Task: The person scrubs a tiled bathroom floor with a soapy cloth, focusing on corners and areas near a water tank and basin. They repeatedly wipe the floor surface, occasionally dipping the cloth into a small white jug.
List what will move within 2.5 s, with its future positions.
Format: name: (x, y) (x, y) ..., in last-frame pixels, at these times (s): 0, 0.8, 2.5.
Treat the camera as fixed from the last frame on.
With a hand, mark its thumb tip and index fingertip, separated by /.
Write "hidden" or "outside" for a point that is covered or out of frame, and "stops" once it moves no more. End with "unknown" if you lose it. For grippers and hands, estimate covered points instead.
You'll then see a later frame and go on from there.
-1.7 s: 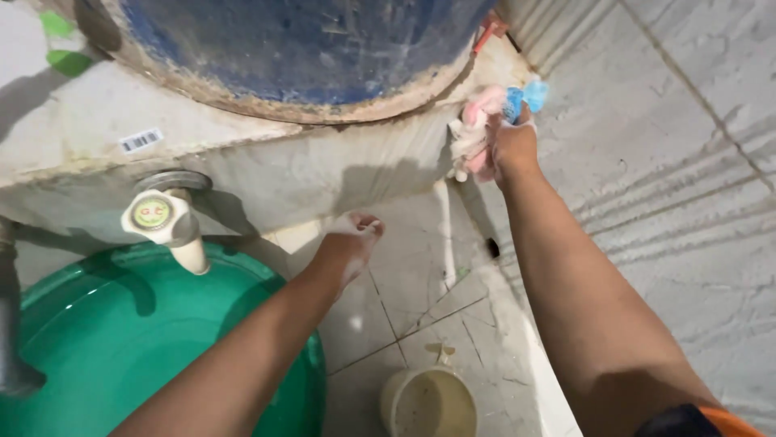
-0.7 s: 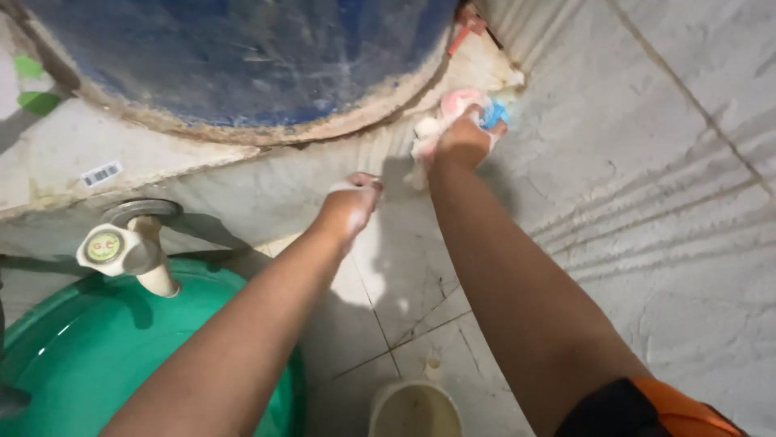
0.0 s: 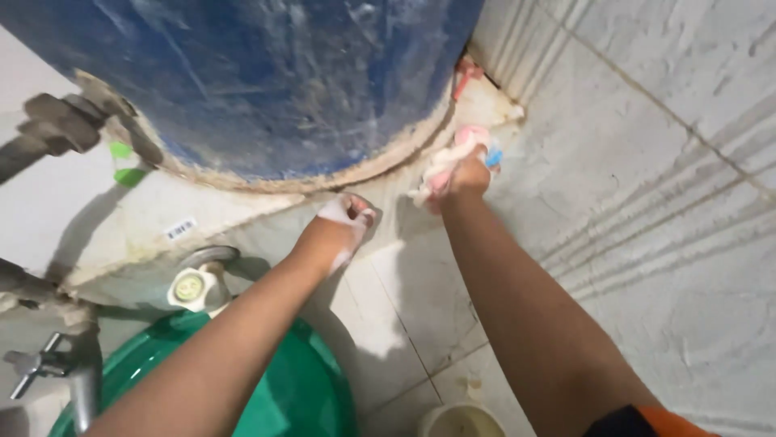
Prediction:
pink, white and blue cloth bundle: (458, 160) (417, 176) (484, 211)
left hand: (369, 212)/(367, 217) (285, 236)/(294, 239) (331, 279)/(357, 242)
right hand: (493, 164)/(473, 167) (403, 197)/(408, 195) (483, 219)/(489, 202)

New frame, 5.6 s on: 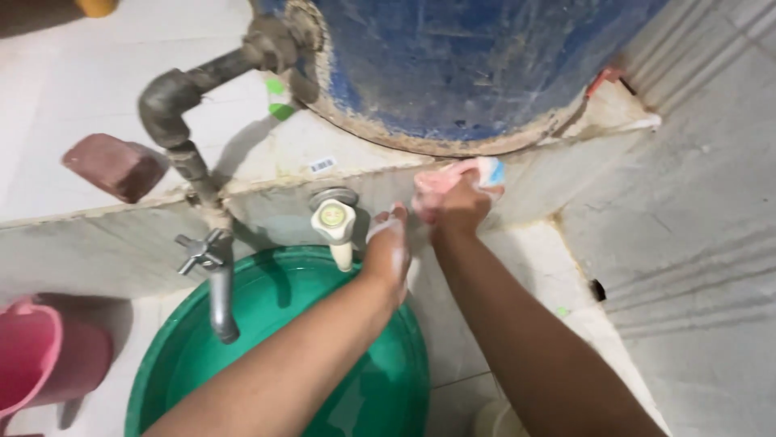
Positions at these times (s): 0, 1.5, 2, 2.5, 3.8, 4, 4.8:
pink, white and blue cloth bundle: (458, 182) (278, 139) (303, 141) (315, 160) (298, 137) (341, 154) (389, 164)
left hand: (403, 204)/(412, 219) (243, 147)/(245, 149) (261, 112)/(270, 109) (262, 104)/(268, 122) (236, 91)/(251, 107) (242, 96)/(258, 113) (347, 125)/(331, 107)
right hand: (485, 179)/(472, 174) (278, 151)/(278, 139) (302, 167)/(296, 158) (315, 187)/(301, 164) (288, 158)/(263, 151) (366, 181)/(335, 176) (383, 204)/(371, 190)

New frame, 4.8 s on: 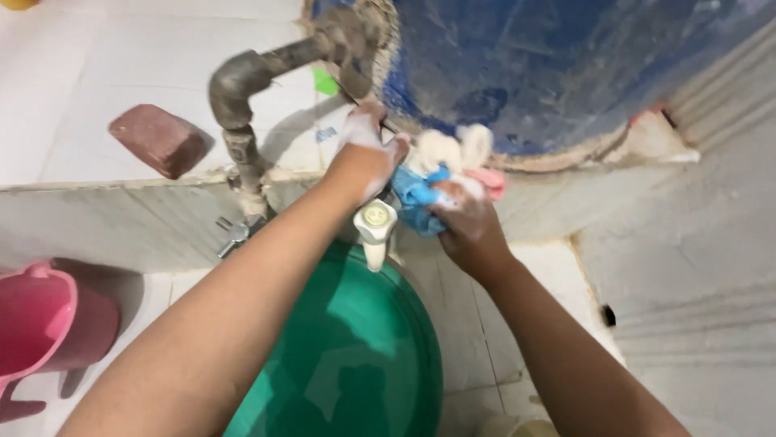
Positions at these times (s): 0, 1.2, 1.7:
pink, white and blue cloth bundle: (444, 176) (432, 197) (418, 210)
left hand: (404, 131)/(386, 110) (421, 155)/(395, 143) (416, 145)/(389, 151)
right hand: (431, 214)/(423, 201) (425, 199)/(456, 193) (409, 205)/(428, 189)

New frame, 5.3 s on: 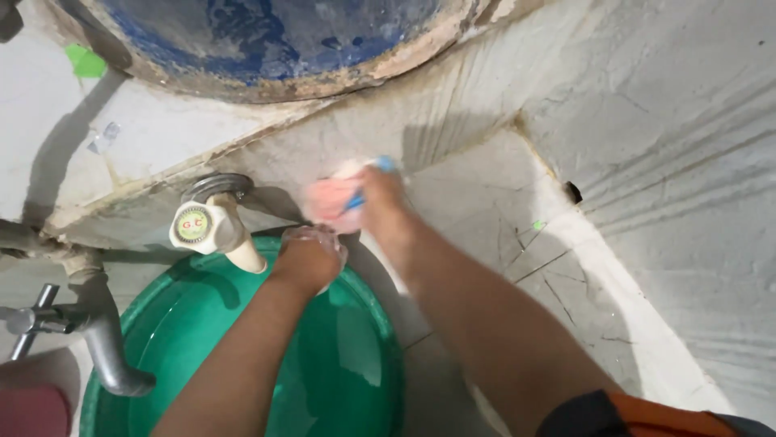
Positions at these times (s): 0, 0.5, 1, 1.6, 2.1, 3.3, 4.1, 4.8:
pink, white and blue cloth bundle: (346, 194) (354, 203) (437, 201) (479, 278) (448, 282) (444, 261) (417, 243) (391, 159)
small white jug: (481, 400) (481, 400) (481, 400) (500, 357) (465, 287) (443, 320) stops
left hand: (345, 247)/(329, 245) (347, 240)/(331, 243) (346, 243)/(333, 255) (455, 326)/(449, 327) (436, 294)/(422, 284) (393, 226)/(406, 239) (394, 244)/(392, 250) (351, 198)/(333, 173)
right hand: (351, 174)/(357, 176) (363, 178)/(359, 186) (409, 197)/(415, 188) (450, 274)/(441, 249) (450, 297)/(464, 289) (463, 280)/(431, 251) (409, 230)/(422, 204) (412, 149)/(395, 157)

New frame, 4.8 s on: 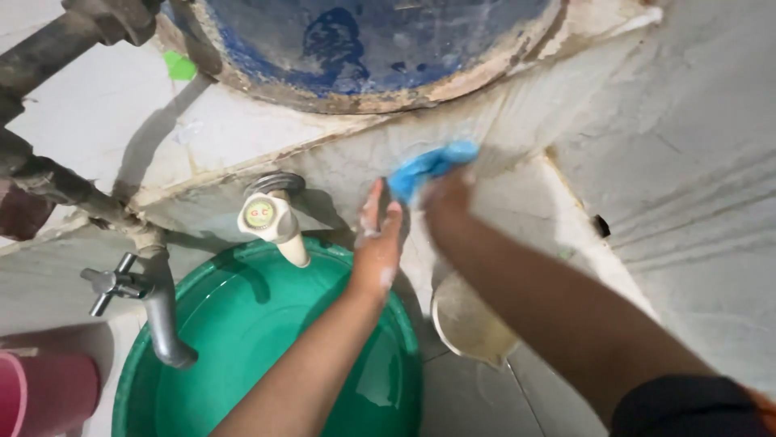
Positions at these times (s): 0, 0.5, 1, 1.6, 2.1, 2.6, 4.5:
pink, white and blue cloth bundle: (430, 172) (427, 184) (401, 209) (531, 165) (371, 237) (466, 199) (456, 205)
green plastic basin: (267, 358) (267, 358) (267, 358) (267, 358) (258, 360) (230, 394) (271, 353)
left hand: (396, 201)/(381, 177) (413, 189)/(404, 194) (360, 206)/(348, 200) (391, 245)/(382, 237) (399, 287)/(386, 286) (400, 386)/(392, 382) (358, 275)/(354, 280)
right hand: (451, 166)/(435, 171) (432, 188)/(436, 190) (390, 201)/(390, 206) (536, 164)/(541, 166) (363, 256)/(368, 256) (478, 194)/(476, 193) (450, 218)/(450, 211)

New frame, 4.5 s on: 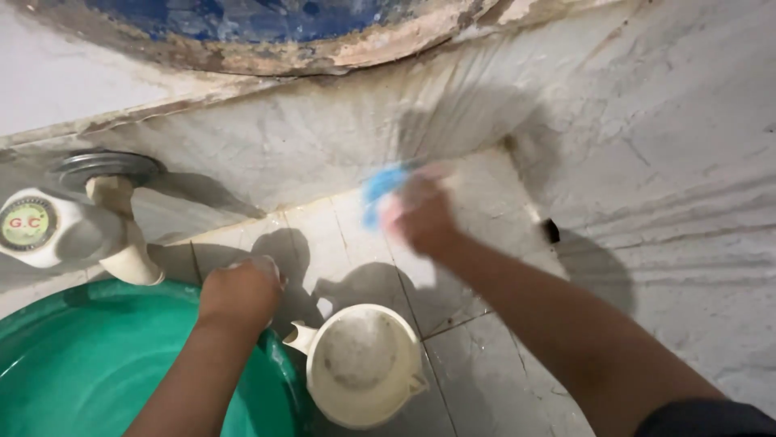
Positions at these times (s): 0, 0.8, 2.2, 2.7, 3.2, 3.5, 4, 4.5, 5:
pink, white and blue cloth bundle: (398, 197) (359, 226) (388, 322) (431, 305) (501, 350) (494, 329) (490, 265) (461, 248) (470, 274)
small white jug: (364, 364) (364, 364) (296, 229) (357, 231) (394, 233) stops
green plastic basin: (127, 382) (266, 353) stops
left hand: (265, 278)/(261, 283) (331, 270)/(319, 274) (267, 276)/(257, 259) (321, 244)/(308, 247) (486, 367)/(493, 323) (507, 396)/(530, 352) (506, 303)/(500, 277) (468, 280)/(474, 259) (479, 304)/(485, 272)
right hand: (389, 212)/(390, 202) (365, 242)/(357, 223) (404, 346)/(386, 326) (438, 317)/(438, 310) (547, 351)/(546, 329) outside/(662, 430) (658, 432)/(652, 414) (621, 433)/(621, 424) (581, 390)/(579, 384)

